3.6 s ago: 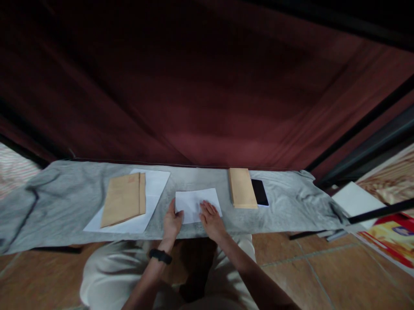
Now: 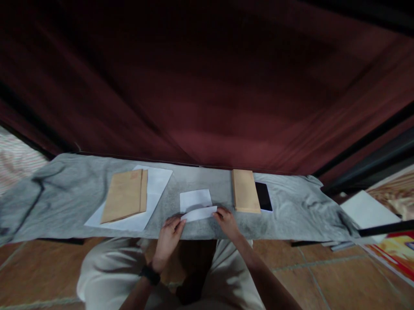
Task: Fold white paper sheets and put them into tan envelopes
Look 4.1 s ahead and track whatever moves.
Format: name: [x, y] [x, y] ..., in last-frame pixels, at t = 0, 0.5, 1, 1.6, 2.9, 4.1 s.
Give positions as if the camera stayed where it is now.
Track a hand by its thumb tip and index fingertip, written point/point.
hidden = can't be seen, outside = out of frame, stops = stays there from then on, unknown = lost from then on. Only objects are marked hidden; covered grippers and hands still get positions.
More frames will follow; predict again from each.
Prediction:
left hand: [185, 221]/[186, 221] [182, 211]/[182, 212] [183, 206]/[181, 208] [182, 203]/[179, 206] [191, 207]/[186, 196] [186, 208]/[182, 197]
right hand: [214, 214]/[212, 216] [211, 205]/[211, 206] [210, 200]/[212, 202] [209, 197]/[210, 193] [209, 205]/[209, 194] [206, 204]/[207, 194]

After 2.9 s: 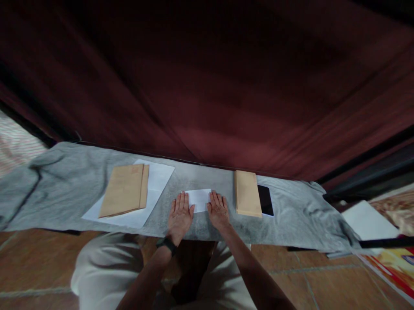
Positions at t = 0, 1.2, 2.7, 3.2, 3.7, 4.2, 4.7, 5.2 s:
folded white paper sheet: [198, 201] [196, 201] [196, 201] [209, 193] [197, 203] [197, 200] [197, 202] [196, 204]
left hand: [192, 206]/[187, 195] [187, 207]/[183, 195] [188, 203]/[181, 196] [190, 202]/[185, 196] [186, 208]/[183, 195] [198, 210]/[197, 198] [196, 223]/[190, 207] [203, 208]/[202, 196]
right hand: [210, 205]/[210, 194] [207, 204]/[208, 193] [211, 205]/[211, 195] [216, 198]/[206, 195] [217, 209]/[216, 198] [201, 215]/[202, 203] [205, 220]/[208, 206] [209, 220]/[210, 206]

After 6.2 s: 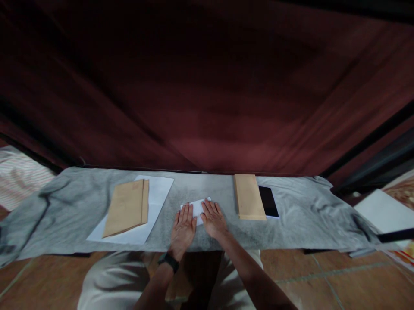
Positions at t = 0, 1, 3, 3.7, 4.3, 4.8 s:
folded white paper sheet: [196, 212] [195, 216] [202, 217] [201, 219] stops
tan envelope: [125, 208] [125, 208] [125, 208] [125, 208] [124, 207] [134, 213]
left hand: [194, 219]/[192, 206] [187, 223]/[183, 209] unknown
right hand: [202, 215]/[202, 204] [211, 217]/[208, 207] [219, 212]/[218, 209] [216, 217]/[217, 219] [216, 218]/[215, 217] [219, 217]/[221, 210]

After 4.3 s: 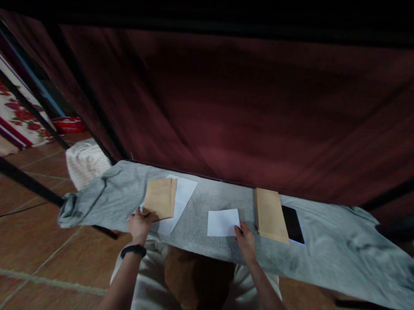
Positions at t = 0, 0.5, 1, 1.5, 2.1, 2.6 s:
folded white paper sheet: [224, 222] [225, 223] [232, 221] stops
tan envelope: [158, 199] [166, 205] [194, 217] [204, 224] [214, 231] [220, 239]
left hand: [154, 213]/[145, 210] [165, 222]/[158, 225] [206, 238]/[197, 240] [217, 248]/[210, 249] [216, 253]/[221, 223] [217, 256]/[226, 225]
right hand: [236, 227]/[234, 227] [239, 227]/[240, 220] [226, 226]/[224, 225] [224, 232]/[221, 232] [235, 242]/[231, 242] [243, 246]/[238, 244]

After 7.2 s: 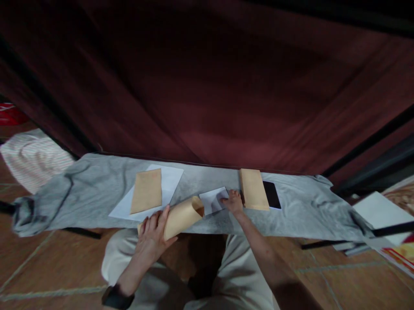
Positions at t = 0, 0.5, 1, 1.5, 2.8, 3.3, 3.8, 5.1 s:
folded white paper sheet: [214, 201] [215, 200] [220, 196] [212, 209] hidden hidden hidden hidden
tan envelope: [173, 220] [172, 220] [171, 221] [173, 222] [199, 214] [205, 202] stops
left hand: [171, 231]/[168, 207] [171, 232]/[166, 208] [171, 235]/[165, 210] [173, 233]/[167, 210] [197, 225]/[201, 202] [204, 218]/[203, 199] [205, 216]/[208, 201] [206, 217]/[208, 203]
right hand: [223, 199]/[229, 193] [223, 200]/[227, 194] [230, 198]/[228, 197] [227, 205]/[222, 204] unknown

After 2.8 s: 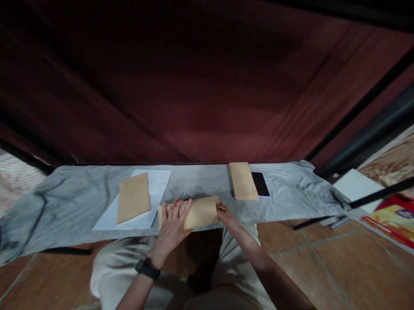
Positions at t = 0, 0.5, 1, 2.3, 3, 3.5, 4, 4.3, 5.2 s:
tan envelope: [190, 214] [194, 200] [194, 200] [195, 201] [195, 201] [195, 202] [200, 196] stops
left hand: [189, 224]/[190, 201] [195, 217]/[192, 198] [197, 215]/[198, 200] [197, 216]/[198, 202] [203, 220]/[208, 208] [201, 216]/[205, 207] [204, 196]/[206, 188] [210, 190]/[211, 183] [206, 219]/[208, 205]

